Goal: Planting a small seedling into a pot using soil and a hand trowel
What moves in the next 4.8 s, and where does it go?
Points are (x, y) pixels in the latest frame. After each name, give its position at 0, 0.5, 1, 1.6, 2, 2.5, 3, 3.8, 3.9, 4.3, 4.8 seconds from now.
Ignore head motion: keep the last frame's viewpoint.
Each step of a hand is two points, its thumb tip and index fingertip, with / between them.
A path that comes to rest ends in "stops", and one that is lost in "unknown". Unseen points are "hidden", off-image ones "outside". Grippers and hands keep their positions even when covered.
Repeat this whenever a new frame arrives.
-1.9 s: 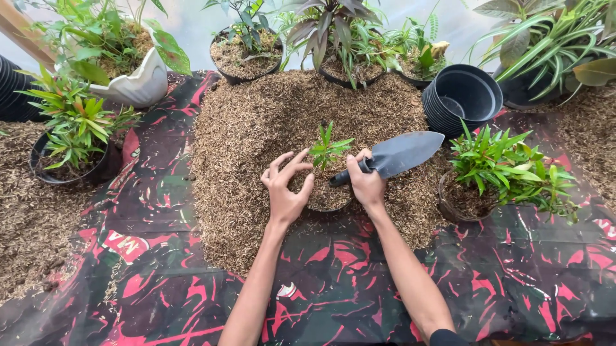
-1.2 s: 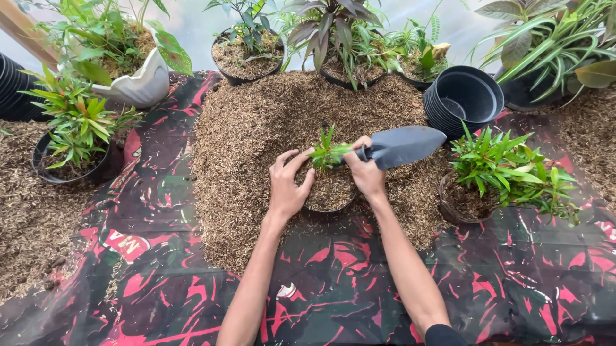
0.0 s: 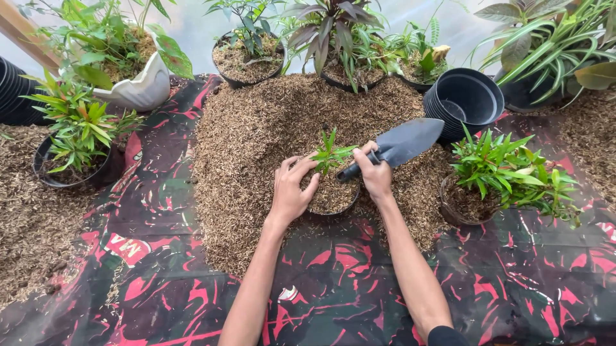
dark metal hand trowel: (397, 147) (402, 154) (381, 140) (392, 159) (391, 168) (397, 144) (396, 139) (378, 157) (375, 156) (368, 150) (358, 147)
left hand: (318, 175)/(319, 165) (304, 172)/(307, 171) (307, 174)/(309, 161) (316, 194)/(305, 156) (322, 205)/(302, 152) (310, 183)/(304, 152) (319, 176)/(325, 167) (318, 174)/(320, 158) stops
right hand: (353, 150)/(357, 161) (358, 157)/(361, 167) (326, 153)/(336, 160) (344, 161)/(349, 172) (345, 173)/(353, 185) (358, 157)/(361, 167) (351, 145)/(355, 157) (395, 169)/(392, 161) (389, 166)/(386, 154) (377, 162)/(372, 153) (363, 156)/(359, 146)

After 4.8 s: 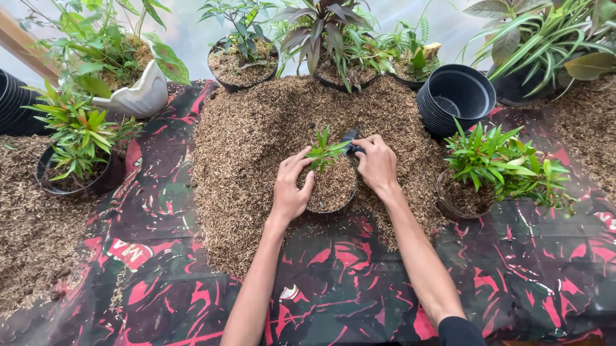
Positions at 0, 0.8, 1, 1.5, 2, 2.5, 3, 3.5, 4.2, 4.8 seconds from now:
dark metal hand trowel: (352, 145) (363, 161) (373, 191) (355, 169) (361, 194) (360, 167) (366, 166) (348, 191) (355, 166) (361, 158)
left hand: (311, 173)/(315, 161) (306, 171)/(310, 159) (297, 178)/(305, 170) (305, 179)/(311, 164) (312, 198)/(317, 187) (307, 173)/(311, 158) (302, 172)/(308, 159) (292, 176)/(299, 160) (306, 177)/(307, 160) (304, 169)/(311, 163)
right hand: (358, 154)/(353, 145) (386, 172)/(376, 161) (405, 196)/(394, 189) (375, 180)/(367, 171) (389, 200)/(378, 192) (383, 179)/(375, 169) (391, 179)/(379, 167) (378, 193)/(367, 191) (378, 173)/(367, 167) (382, 174)/(373, 155)

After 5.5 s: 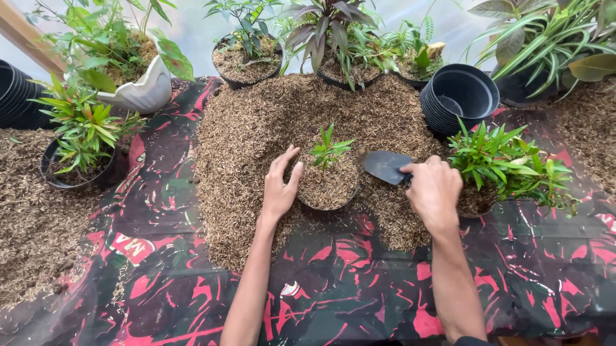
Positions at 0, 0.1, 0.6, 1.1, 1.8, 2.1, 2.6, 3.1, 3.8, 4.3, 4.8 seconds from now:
dark metal hand trowel: (392, 168) (378, 160) (356, 148) (356, 148) (370, 173) (357, 194) (365, 160) (372, 179) (357, 165) (370, 189) (347, 191)
left hand: (300, 165)/(300, 150) (300, 158)/(302, 146) (291, 148)/(301, 139) (299, 135)/(315, 129) (298, 165)/(309, 167) (318, 191)/(307, 153) (312, 180)/(315, 167) (321, 194)/(313, 164) (308, 165)/(313, 158) (305, 175)/(308, 162) (298, 177)/(294, 151)
right hand: (412, 184)/(399, 177) (396, 172)/(382, 167) (368, 160)/(359, 155) (369, 158)/(361, 150) (401, 181)/(390, 173) (389, 198)/(380, 194) (387, 175)/(378, 167) (401, 187)/(391, 178) (380, 171)/(366, 165) (399, 192)/(386, 185) (378, 195)/(366, 192)

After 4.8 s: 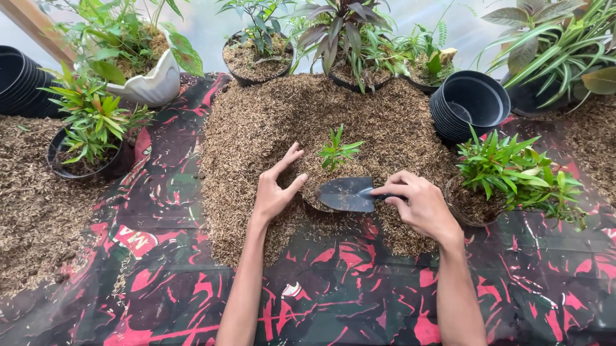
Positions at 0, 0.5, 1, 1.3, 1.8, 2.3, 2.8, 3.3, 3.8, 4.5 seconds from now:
dark metal hand trowel: (355, 194) (376, 172) (368, 165) (360, 163) (358, 199) (378, 180) (401, 147) (385, 141) (360, 142) (368, 138)
left hand: (306, 177)/(304, 152) (322, 178)/(326, 166) (313, 163)/(319, 150) (311, 162)/(317, 146) (309, 176)/(310, 152) (311, 179)/(317, 170) (306, 162)/(308, 150) (312, 167)/(311, 151) (310, 165)/(312, 152) (306, 158)/(307, 141)
right hand: (386, 200)/(375, 196) (399, 186)/(388, 175) (388, 177)/(375, 168) (382, 169)/(368, 163) (389, 198)/(373, 196) (408, 189)/(392, 182) (420, 162)/(410, 151) (406, 152)/(398, 140) (375, 151)/(367, 143) (390, 151)/(383, 140)

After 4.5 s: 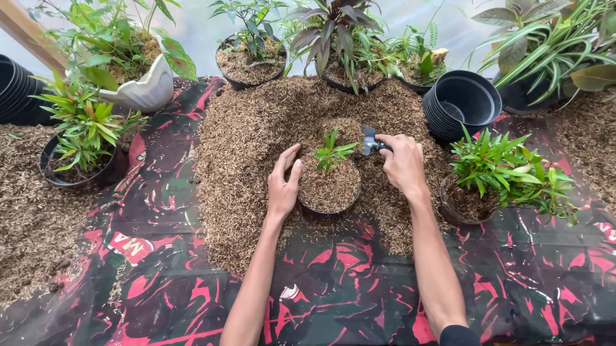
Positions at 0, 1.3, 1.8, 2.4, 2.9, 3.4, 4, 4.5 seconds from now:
dark metal hand trowel: (362, 139) (377, 179) (382, 178) (367, 161) (371, 159) (353, 190) (370, 164) (367, 183)
left hand: (301, 161)/(301, 144) (296, 188)/(292, 185) (319, 195)/(319, 184) (307, 167)/(310, 158) (309, 166)/(314, 155) (303, 173)/(308, 158) (321, 180)/(322, 173) (314, 183)/(311, 162)
right hand: (384, 152)/(376, 141) (403, 185)/(393, 173) (408, 186)/(400, 172) (392, 169)/(376, 164) (398, 170)/(382, 159) (383, 188)/(366, 188) (398, 172)/(380, 166) (396, 186)/(378, 182)

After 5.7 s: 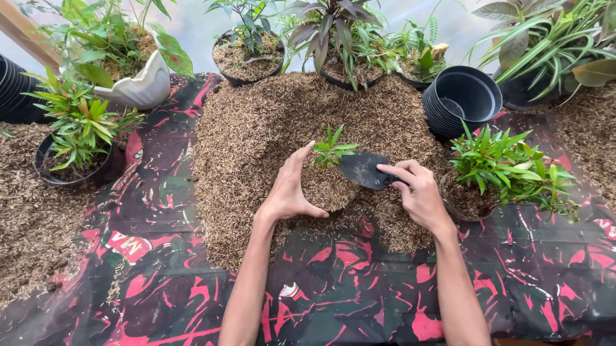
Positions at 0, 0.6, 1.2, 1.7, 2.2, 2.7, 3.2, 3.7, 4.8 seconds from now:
dark metal hand trowel: (372, 171) (360, 187) (375, 164) (357, 166) (364, 174) (347, 196) (365, 183) (345, 158) (361, 181)
left hand: (326, 220)/(313, 143) (331, 223)/(310, 142) (341, 217)/(311, 146) (332, 220)/(313, 141) (334, 221)/(309, 144) (324, 226)/(296, 144) (336, 221)/(301, 141) (332, 217)/(307, 140) (336, 224)/(312, 145)
right hand: (393, 181)/(379, 168) (387, 188)/(370, 186) (399, 181)/(384, 169) (378, 175)/(364, 169) (387, 189)/(373, 178) (376, 196)/(360, 196) (393, 190)/(379, 185) (368, 168)/(356, 163) (385, 181)/(374, 177)

